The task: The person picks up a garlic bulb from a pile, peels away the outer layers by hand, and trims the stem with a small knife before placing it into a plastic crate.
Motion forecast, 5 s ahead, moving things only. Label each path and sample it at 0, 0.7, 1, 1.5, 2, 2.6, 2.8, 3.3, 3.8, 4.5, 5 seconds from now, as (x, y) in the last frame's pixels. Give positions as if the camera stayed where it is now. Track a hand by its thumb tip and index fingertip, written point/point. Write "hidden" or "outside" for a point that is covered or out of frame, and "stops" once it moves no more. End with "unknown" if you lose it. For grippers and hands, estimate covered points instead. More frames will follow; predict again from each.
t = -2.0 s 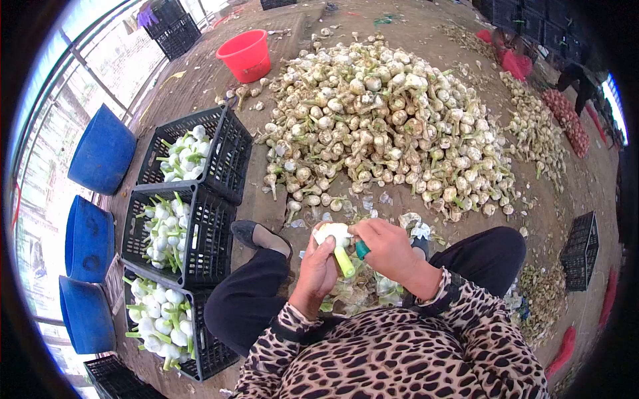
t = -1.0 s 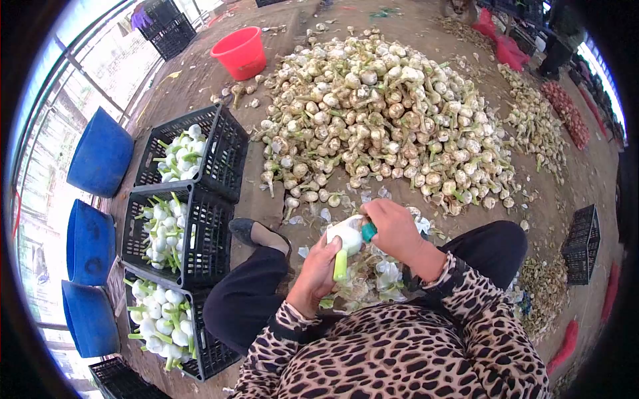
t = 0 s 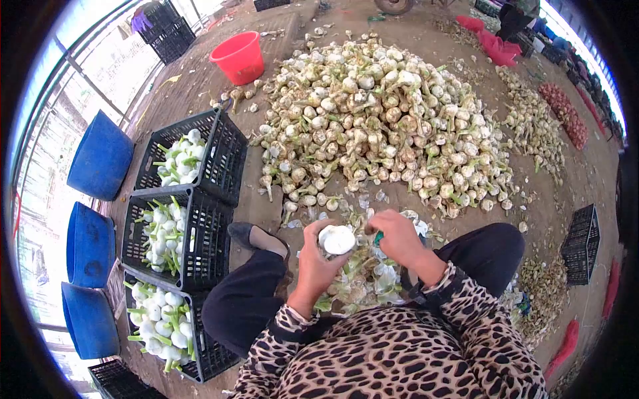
garlic bulb with green stem: (337, 239) (335, 242) (197, 163) hidden hidden hidden hidden hidden hidden hidden hidden
garlic bulb with green stem: hidden hidden hidden hidden hidden (345, 224) (351, 235) (345, 240) (341, 241) (344, 241) (352, 240)
left hand: (349, 252)/(328, 223) (282, 232)/(297, 227) (291, 237)/(290, 230) (295, 227)/(295, 221) (314, 213)/(311, 207) (341, 230)/(333, 215) (361, 252)/(342, 225) (356, 257)/(332, 232) (347, 252)/(327, 232) (330, 242)/(339, 234) (344, 238)/(352, 235)
right hand: (378, 237)/(368, 227) (348, 243)/(348, 249) (224, 187)/(224, 182) (363, 231)/(359, 226) (373, 137)/(382, 125) (354, 219)/(352, 209) (357, 230)/(355, 238) (354, 235)/(356, 229) (357, 236)/(358, 232) (359, 237)/(356, 223) (367, 238)/(366, 221)

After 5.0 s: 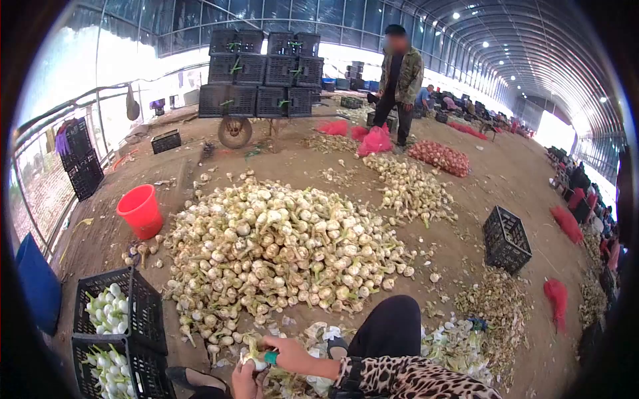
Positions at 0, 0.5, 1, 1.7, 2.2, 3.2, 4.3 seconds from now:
garlic bulb with green stem: (256, 359) (251, 357) (269, 359) (265, 372) (272, 369) (301, 367) hidden
left hand: (248, 359)/(256, 356) (255, 357)/(256, 352) (265, 364)/(264, 351) (260, 376)/(257, 364) (266, 370)/(270, 364) (311, 377)/(289, 356) (145, 376)/(149, 370)
right hand: (265, 355)/(261, 343) (264, 352)/(262, 340) (276, 343)/(272, 342) (302, 357)/(287, 353) (289, 361)/(280, 356) (309, 341)/(306, 337) (288, 377)/(281, 376)

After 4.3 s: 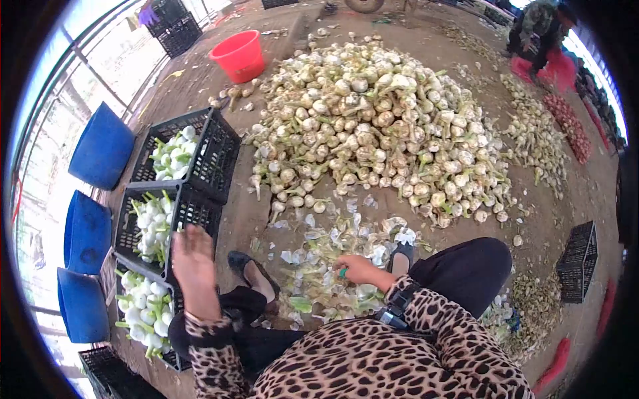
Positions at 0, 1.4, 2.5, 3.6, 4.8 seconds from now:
left hand: (176, 236)/(183, 229) (318, 257)/(315, 236) (296, 256)/(314, 249) (305, 254)/(316, 242) (321, 275)/(301, 242)
right hand: (341, 273)/(335, 267) (350, 248)/(341, 227) (328, 258)/(329, 244) (335, 255)/(331, 244) (325, 247)/(326, 239)

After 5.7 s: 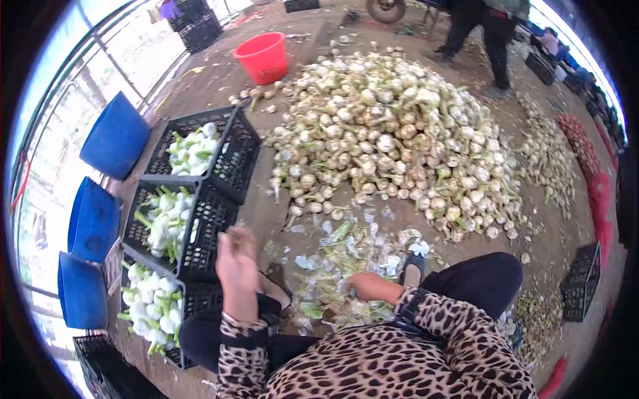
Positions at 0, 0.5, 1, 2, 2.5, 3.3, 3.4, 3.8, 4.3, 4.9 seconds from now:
garlic bulb with green stem: hidden hidden (351, 188) (339, 267) (337, 266) (340, 257) (341, 262) (339, 256) (337, 256) (338, 249)
left hand: (221, 235)/(232, 230) (325, 257)/(326, 242) (326, 242)/(329, 237) (342, 285)/(328, 250) (347, 281)/(331, 252) (332, 256)/(338, 246) (326, 257)/(336, 246) (331, 255)/(340, 246) (324, 257)/(337, 246) (343, 267)/(329, 235)
right hand: (357, 291)/(348, 289) (373, 208)/(367, 194) (350, 193)/(355, 182) (345, 265)/(344, 262) (343, 254)/(339, 252) (362, 256)/(361, 246) (371, 242)/(369, 235) (351, 257)/(353, 241) (382, 253)/(374, 240) (346, 251)/(349, 244)

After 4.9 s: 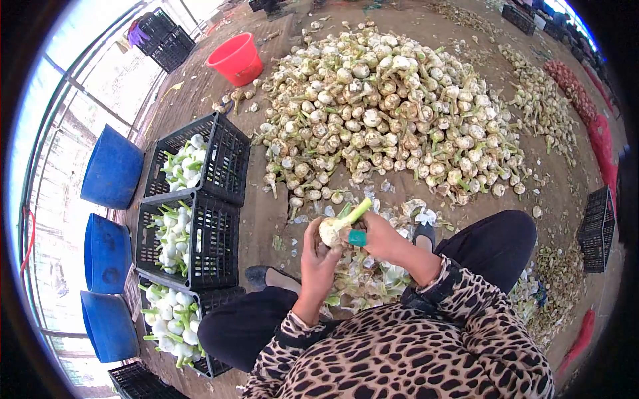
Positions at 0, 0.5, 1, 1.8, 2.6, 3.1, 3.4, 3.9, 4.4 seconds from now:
garlic bulb with green stem: (332, 231) (332, 233) (332, 245) (330, 236) (336, 237) (346, 239) (328, 245) (315, 240) (316, 242)
left hand: (341, 248)/(321, 219) (334, 246)/(324, 222) (313, 234)/(334, 233) (318, 239)/(329, 227) (327, 243)/(331, 227) (332, 246)/(335, 226) (311, 242)/(321, 231) (299, 238)/(313, 231) (313, 241)/(316, 228)
right hand: (340, 232)/(344, 224) (346, 235)/(346, 223) (343, 252)/(340, 244) (350, 231)/(349, 228) (353, 219)/(349, 218) (373, 192)/(375, 187) (377, 207)/(367, 196) (340, 243)/(332, 231) (343, 247)/(338, 233)

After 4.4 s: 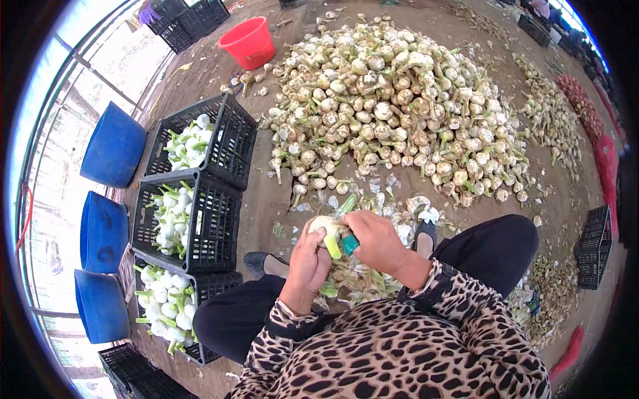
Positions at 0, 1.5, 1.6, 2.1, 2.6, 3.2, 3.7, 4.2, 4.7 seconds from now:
garlic bulb with green stem: (324, 230) (344, 240) (338, 233) (341, 240) (332, 235) (334, 237) (306, 232) hidden hidden
left hand: (321, 230)/(324, 216) (338, 240)/(336, 222) (330, 232)/(333, 220) (355, 255)/(343, 227) (344, 254)/(331, 212) (328, 245)/(320, 207) (309, 241)/(282, 211) (244, 232)/(245, 223) (297, 214)/(294, 207)
right hand: (352, 238)/(348, 223) (384, 196)/(384, 188) (367, 215)/(366, 206) (358, 241)/(353, 232) (385, 217)/(379, 208) (347, 232)/(341, 218) (370, 220)/(362, 210) (361, 256)/(357, 256) (365, 174)/(363, 166)

